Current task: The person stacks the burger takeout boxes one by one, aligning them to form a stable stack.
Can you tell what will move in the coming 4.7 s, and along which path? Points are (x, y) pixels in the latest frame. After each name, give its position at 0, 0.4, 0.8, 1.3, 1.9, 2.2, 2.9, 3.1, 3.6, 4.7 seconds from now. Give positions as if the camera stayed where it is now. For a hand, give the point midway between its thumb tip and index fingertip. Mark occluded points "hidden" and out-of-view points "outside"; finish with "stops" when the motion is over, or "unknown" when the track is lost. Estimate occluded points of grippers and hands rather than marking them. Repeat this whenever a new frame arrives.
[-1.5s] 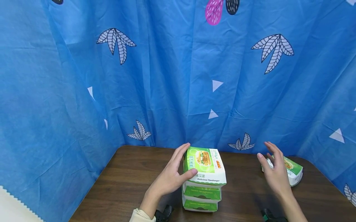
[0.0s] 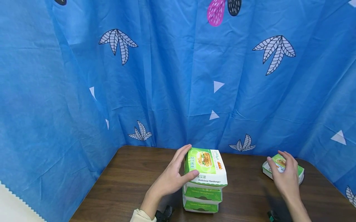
green and white burger box: (284, 170) (284, 170) (284, 170) (284, 170) (284, 170) (283, 170) (283, 170) (283, 170) (281, 170) (275, 170)
right hand: (278, 156) (281, 159) (284, 161) (287, 164) (289, 168) (290, 171) (290, 174) (290, 173) (288, 172) (282, 171)

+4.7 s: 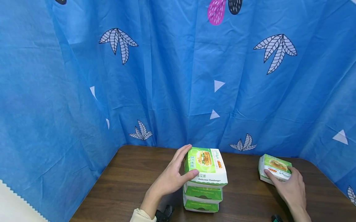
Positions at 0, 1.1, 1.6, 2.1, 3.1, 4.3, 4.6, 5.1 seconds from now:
green and white burger box: (276, 170) (274, 170) (273, 170) (273, 169) (271, 166) (269, 154) (269, 152) (267, 149)
right hand: (282, 171) (279, 171) (280, 171) (280, 170) (279, 166) (277, 155) (277, 153) (275, 151)

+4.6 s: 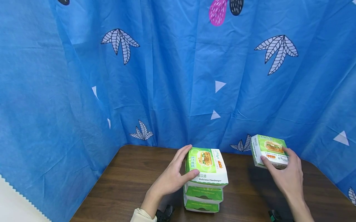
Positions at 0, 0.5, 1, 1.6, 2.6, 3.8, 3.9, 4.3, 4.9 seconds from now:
green and white burger box: (270, 152) (268, 150) (266, 148) (262, 145) (244, 152) (231, 155) (230, 155) (222, 154) (215, 152)
right hand: (277, 154) (276, 152) (274, 149) (270, 148) (256, 156) (245, 153) (244, 153) (239, 154) (236, 153)

